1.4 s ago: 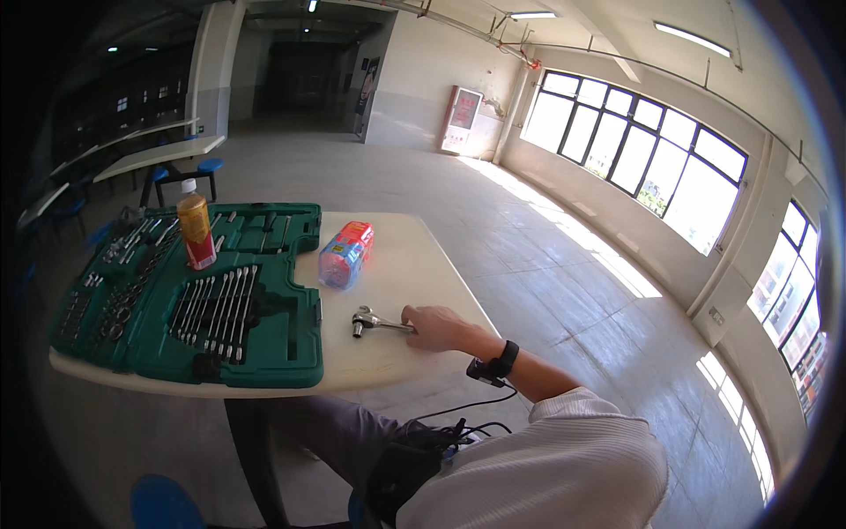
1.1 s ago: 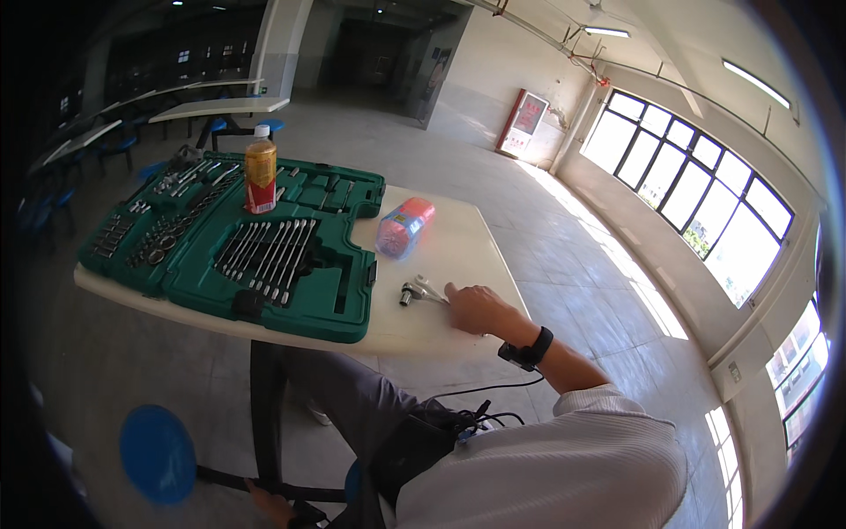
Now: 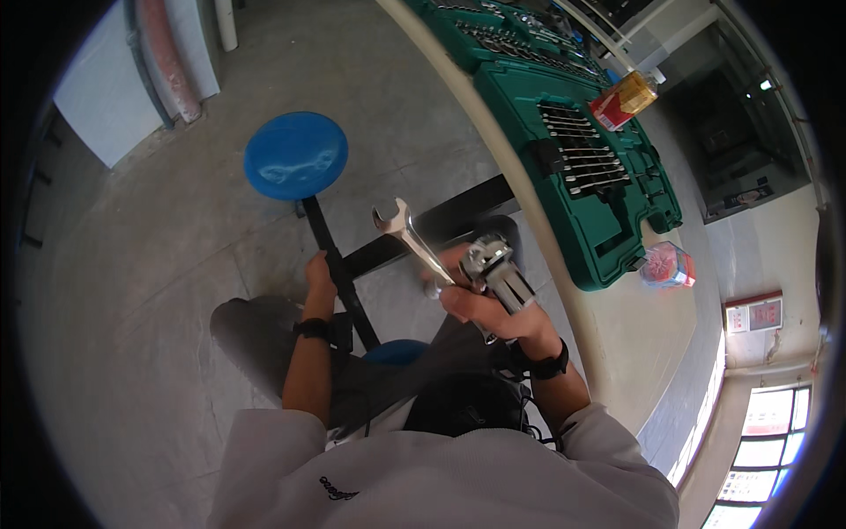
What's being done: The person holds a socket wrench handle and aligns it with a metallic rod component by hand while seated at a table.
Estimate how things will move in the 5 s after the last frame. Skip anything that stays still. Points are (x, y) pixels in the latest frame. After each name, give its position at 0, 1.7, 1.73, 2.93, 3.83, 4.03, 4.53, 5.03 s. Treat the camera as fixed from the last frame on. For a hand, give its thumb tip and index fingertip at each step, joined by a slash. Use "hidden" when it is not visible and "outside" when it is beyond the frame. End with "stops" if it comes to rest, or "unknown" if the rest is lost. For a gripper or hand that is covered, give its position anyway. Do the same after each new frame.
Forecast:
black-handled socket ratchet: (500, 291) (313, 328) (313, 328) (319, 335) stops
silver combination wrench: (430, 261) (364, 270) (366, 274) (363, 301) (366, 320) (367, 316) (363, 321) (357, 310)
left hand: (313, 253)/(319, 254) (290, 297)/(302, 302) (293, 297)/(306, 303) (306, 307)/(316, 313) (314, 306)/(319, 315) stops
right hand: (442, 300)/(428, 276) (359, 260)/(359, 276) (360, 263)/(360, 280) (360, 304)/(361, 310) (357, 313)/(352, 314) (363, 320)/(353, 310) (353, 317)/(353, 308) (346, 311)/(349, 315)

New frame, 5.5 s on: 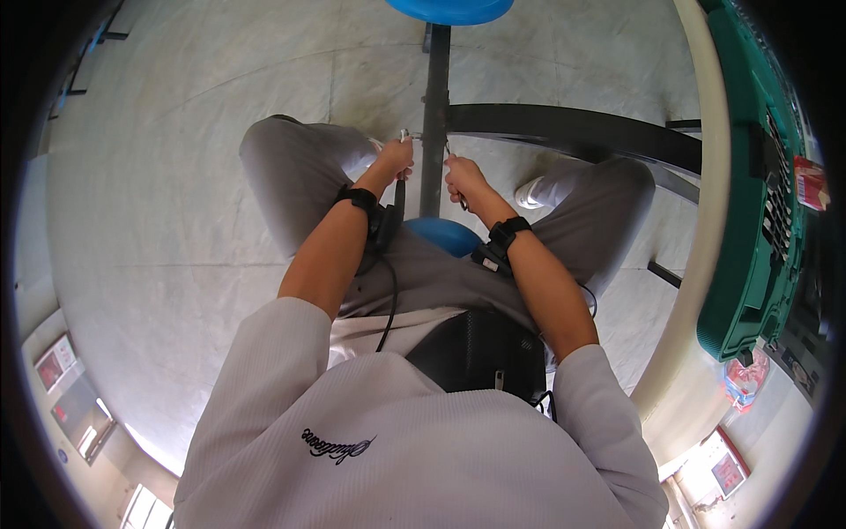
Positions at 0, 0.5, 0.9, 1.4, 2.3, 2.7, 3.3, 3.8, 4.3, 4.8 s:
right hand: (453, 154)/(446, 166) (458, 165)/(447, 170) (448, 182)/(449, 170) (454, 185)/(456, 177) (448, 189)/(456, 175) (445, 175)/(453, 172) (449, 158)/(443, 166) (458, 159)/(447, 174) (463, 166)/(455, 184) (459, 172)/(449, 188)

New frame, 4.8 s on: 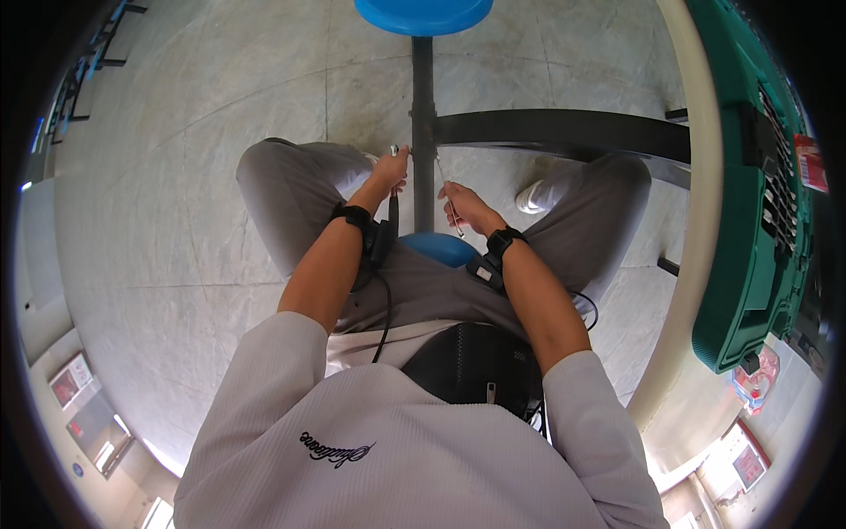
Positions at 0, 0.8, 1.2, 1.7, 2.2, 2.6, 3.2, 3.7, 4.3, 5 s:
black-handled socket ratchet: (394, 193) (394, 192) (412, 195) (409, 189) (404, 189) (391, 186) (390, 195) stops
silver combination wrench: (448, 196) (448, 196) (459, 194) (456, 170) (452, 149) (453, 167) (449, 193) (456, 189) (642, 242) (574, 276)
left hand: (407, 147)/(406, 170) (405, 144)/(404, 165) (424, 151)/(423, 173) (418, 146)/(419, 162) (413, 143)/(414, 158) (407, 148)/(403, 169) stops
right hand: (450, 185)/(442, 201) (444, 183)/(442, 193) (448, 185)/(450, 201) (460, 136)/(448, 150) (466, 119)/(451, 130) (453, 156)/(450, 156) (451, 191)/(439, 198) (451, 191)/(444, 199) (528, 256)/(473, 267) (523, 307)/(402, 364)

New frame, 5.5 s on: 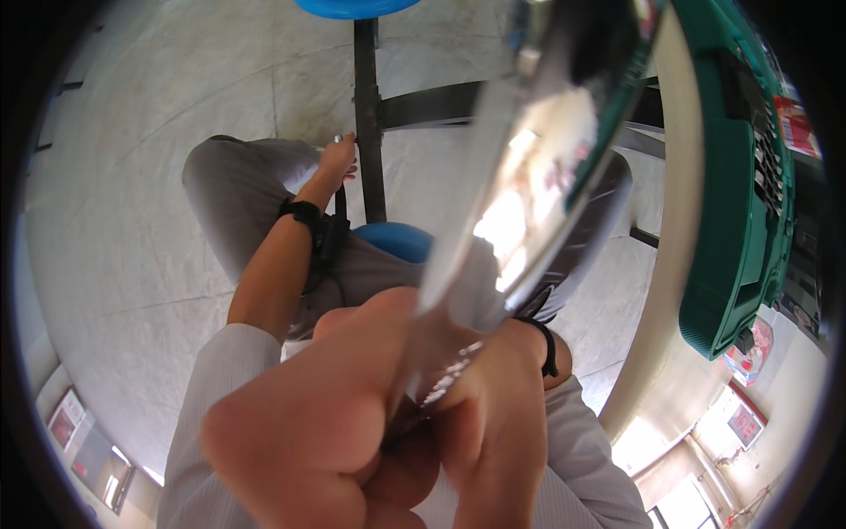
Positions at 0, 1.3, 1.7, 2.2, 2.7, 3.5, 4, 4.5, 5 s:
silver combination wrench: (502, 238) (404, 172) (407, 181) (404, 173) (398, 178) (401, 178) (401, 174) (403, 175) (403, 181)
right hand: (521, 274)/(371, 406) (404, 174)/(408, 192) (407, 176)/(399, 183) (406, 175)/(396, 183) (400, 184)/(394, 194) (403, 181)/(397, 194) (403, 176)/(397, 191) (403, 174)/(396, 187) (404, 185)/(401, 195)

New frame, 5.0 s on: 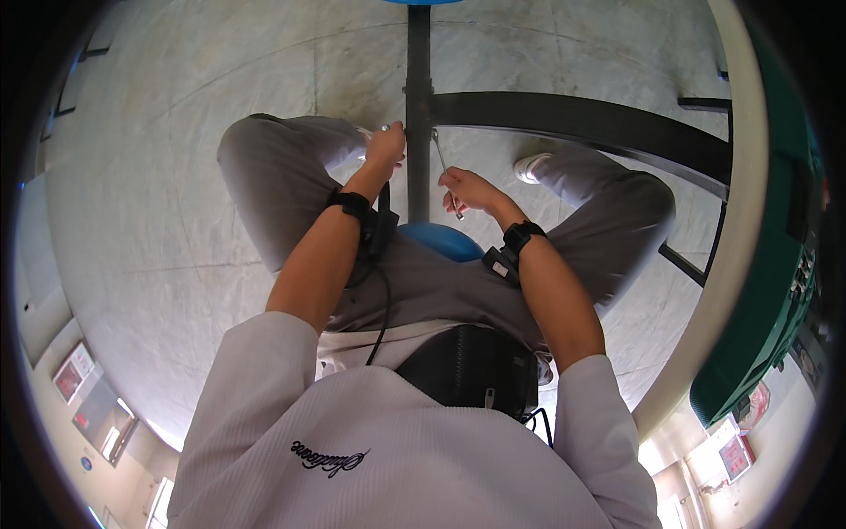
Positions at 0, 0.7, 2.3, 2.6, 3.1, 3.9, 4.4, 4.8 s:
silver combination wrench: (447, 175) (441, 177) (434, 173) (439, 172) (440, 169) (429, 164) (432, 142) (434, 125)
left hand: (399, 125)/(404, 144) (397, 124)/(402, 143) (386, 120)/(390, 136) (393, 121)/(397, 136) (402, 121)/(405, 136) (408, 128)/(405, 135) (404, 129)/(404, 135) (392, 129)/(387, 129)
right hand: (447, 180)/(443, 189) (442, 183)/(439, 193) (410, 180)/(433, 201) (415, 169)/(431, 193) (415, 147)/(422, 159) (415, 171)/(420, 162) (419, 145)/(420, 144) (428, 98)/(435, 106)

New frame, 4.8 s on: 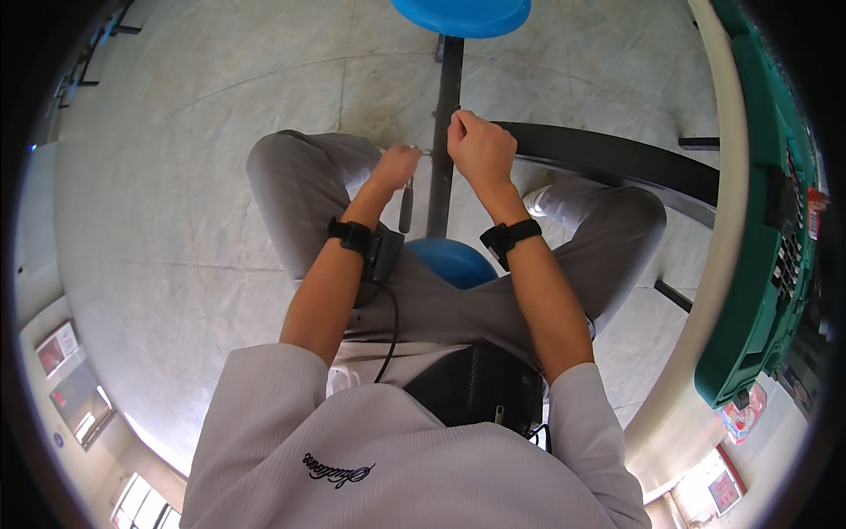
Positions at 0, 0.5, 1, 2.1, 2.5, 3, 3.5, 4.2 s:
black-handled socket ratchet: (407, 192) (402, 191) (398, 189) (401, 152) (401, 152) (407, 154) (418, 132) (414, 135)
silver combination wrench: (458, 151) (461, 134) (465, 156) (490, 165) (487, 166) (481, 167) (477, 178) (482, 168)
left hand: (418, 152)/(412, 152) (426, 172)/(415, 173) (412, 191)/(416, 185) (401, 160)/(401, 149) (403, 160)/(403, 151) (417, 159)/(413, 156) (430, 125)/(423, 124) (429, 132)/(421, 132)
right hand: (458, 125)/(463, 133) (466, 95)/(469, 101) (461, 128)/(468, 133) (481, 165)/(485, 163) (479, 165)/(485, 164) (472, 169)/(478, 169) (475, 173)/(473, 174) (477, 179)/(478, 166)

